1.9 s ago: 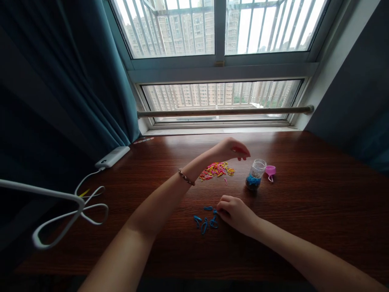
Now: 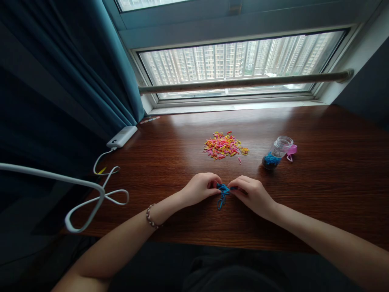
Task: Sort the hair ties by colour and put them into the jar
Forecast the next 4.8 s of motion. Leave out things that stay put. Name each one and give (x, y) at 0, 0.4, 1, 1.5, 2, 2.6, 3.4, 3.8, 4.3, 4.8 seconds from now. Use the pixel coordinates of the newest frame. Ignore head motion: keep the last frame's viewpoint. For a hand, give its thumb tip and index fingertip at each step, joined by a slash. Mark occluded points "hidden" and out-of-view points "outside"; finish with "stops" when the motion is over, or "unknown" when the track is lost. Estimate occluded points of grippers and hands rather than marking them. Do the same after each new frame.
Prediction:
bunch of blue hair ties: (226, 190) (227, 191) (227, 190) (231, 187) (285, 134) (280, 142) (272, 159) stops
bunch of blue hair ties: (221, 191) (221, 196) (220, 186) (221, 192) (219, 193) (222, 198) (229, 197) (256, 132) (290, 130) (293, 137)
left hand: (221, 192)/(222, 186) (222, 191)/(223, 191) (217, 187)/(218, 187) (218, 192)/(218, 195) (217, 192)/(216, 196) (219, 202)/(223, 205) (225, 198)/(231, 198) (260, 136)/(263, 129) (297, 131)/(303, 127) (298, 136)/(305, 135)
right hand: (233, 190)/(229, 190) (231, 188)/(226, 188) (232, 192)/(226, 192) (238, 186)/(233, 187) (291, 138)/(288, 136) (288, 139)/(282, 140) (275, 172)/(268, 174) (245, 193)/(241, 196) (244, 196)/(239, 196) (243, 197)/(239, 197)

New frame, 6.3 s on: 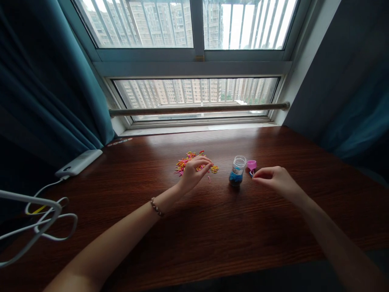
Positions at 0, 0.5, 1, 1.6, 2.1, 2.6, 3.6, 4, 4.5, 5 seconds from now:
small clear jar: (237, 171) (237, 171) (237, 171) (237, 171) (237, 171) (235, 171) (241, 166) stops
single blue hair tie: (252, 176) (257, 172) (248, 157) hidden hidden hidden hidden hidden hidden hidden
left hand: (213, 165)/(215, 167) (195, 179)/(197, 181) (196, 183)/(199, 187) (191, 177)/(193, 180) (179, 167)/(181, 169) (177, 167)/(179, 168) (175, 165)/(177, 168) (176, 169)/(178, 167) (177, 170)/(177, 170) (177, 169)/(177, 166)
right hand: (252, 181)/(252, 182) (260, 174)/(259, 176) (251, 160)/(250, 160) (207, 187)/(203, 188) (202, 188)/(201, 182) (233, 166)/(233, 154) (237, 161)/(240, 151) (207, 174)/(202, 170) (212, 174)/(207, 171) (212, 173)/(206, 168)

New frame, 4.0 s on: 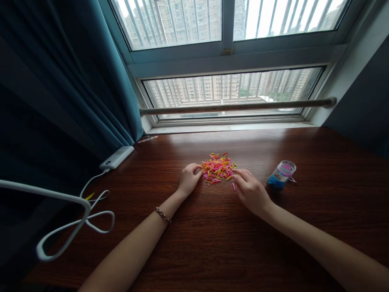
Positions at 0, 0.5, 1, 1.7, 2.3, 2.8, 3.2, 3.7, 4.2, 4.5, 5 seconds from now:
yellow hair tie: hidden hidden (237, 174) (224, 195) (211, 225) stops
yellow hair tie: hidden hidden hidden hidden (212, 177) (212, 196) stops
left hand: (201, 171)/(203, 169) (202, 171)/(202, 172) (202, 171)/(202, 168) (202, 168)/(203, 167) (212, 178)/(213, 174) (198, 167)/(199, 167) (200, 176)/(200, 175) (201, 174)/(198, 173) (198, 169)/(198, 170) stops
right hand: (237, 182)/(231, 177) (240, 181)/(234, 176) (241, 179)/(234, 174) (230, 197)/(225, 197) (235, 185)/(228, 181) (236, 184)/(229, 182) (236, 185)/(232, 184) (237, 180)/(235, 179) stops

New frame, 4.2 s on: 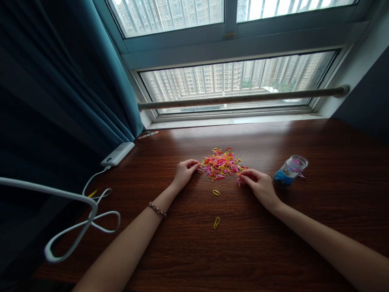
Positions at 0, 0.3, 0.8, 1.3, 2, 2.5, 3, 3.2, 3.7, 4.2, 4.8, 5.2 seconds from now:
yellow hair tie: hidden hidden hidden (241, 169) (235, 183) (226, 219) stops
yellow hair tie: hidden hidden hidden hidden (201, 166) (212, 186) (214, 196) stops
yellow hair tie: hidden hidden hidden hidden hidden hidden hidden (244, 171) (242, 171) (219, 216) stops
yellow hair tie: hidden hidden hidden hidden hidden hidden hidden hidden (208, 176) (210, 173) (213, 212) (213, 212)
left hand: (200, 165)/(200, 165) (200, 164)/(200, 166) (200, 165)/(200, 166) (200, 164)/(200, 166) (200, 165)/(200, 165) (210, 185)/(210, 184) (214, 183)/(216, 183) (213, 181)/(213, 183) (209, 177)/(208, 174) (208, 176)/(211, 176) (207, 174)/(211, 173) (210, 178)/(215, 175)
right hand: (243, 175)/(240, 175) (243, 176)/(240, 175) (244, 177)/(241, 175) (245, 173)/(239, 172) (243, 183)/(235, 180) (248, 176)/(243, 169) (249, 178)/(244, 177) (248, 177)/(245, 175) (249, 174)/(244, 172) (238, 193)/(226, 187) (248, 179)/(242, 174) (248, 179)/(240, 174)

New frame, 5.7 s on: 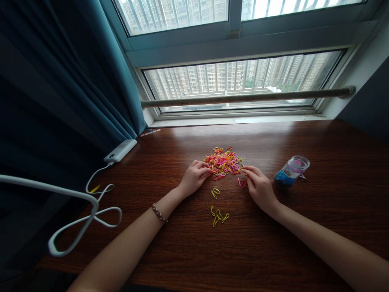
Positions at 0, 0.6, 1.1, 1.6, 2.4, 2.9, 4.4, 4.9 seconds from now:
yellow hair tie: (241, 169) (220, 208) (220, 208) (220, 208) (220, 208) (220, 208) hidden hidden
left hand: (210, 174)/(214, 172) (205, 171)/(207, 170) (208, 177)/(217, 176) (211, 177)/(213, 176) (209, 173)/(217, 166) (206, 170)/(212, 165) (222, 198)/(225, 199) (221, 184)/(226, 177)
right hand: (248, 178)/(239, 171) (239, 196)/(226, 192) (241, 181)/(236, 173) (243, 178)/(239, 170) (233, 215)/(219, 212) (242, 180)/(241, 171) (232, 182)/(226, 172) (236, 180)/(229, 171)

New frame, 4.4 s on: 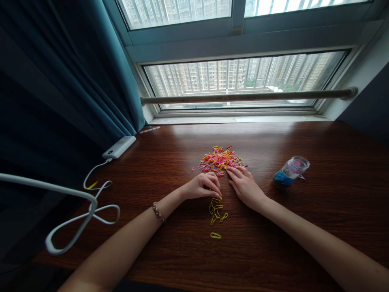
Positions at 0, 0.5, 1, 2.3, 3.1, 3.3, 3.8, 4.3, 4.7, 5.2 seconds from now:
yellow hair tie: hidden (229, 169) (227, 179) (208, 211) stops
left hand: (220, 198)/(223, 198) (220, 183)/(225, 176) (220, 181)/(224, 174) (219, 181)/(220, 172) (217, 179)/(219, 172) (217, 179)/(219, 171) (212, 177)/(211, 176) (219, 204)/(223, 204) (201, 165)/(204, 165) (199, 167)/(204, 164)
right hand: (231, 181)/(225, 171) (235, 180)/(228, 170) (238, 192)/(228, 184) (231, 203)/(219, 200) (224, 179)/(216, 177) (223, 180)/(216, 178) (227, 173)/(222, 170) (224, 178)/(217, 178) (225, 176)/(223, 179) (221, 187)/(217, 188)

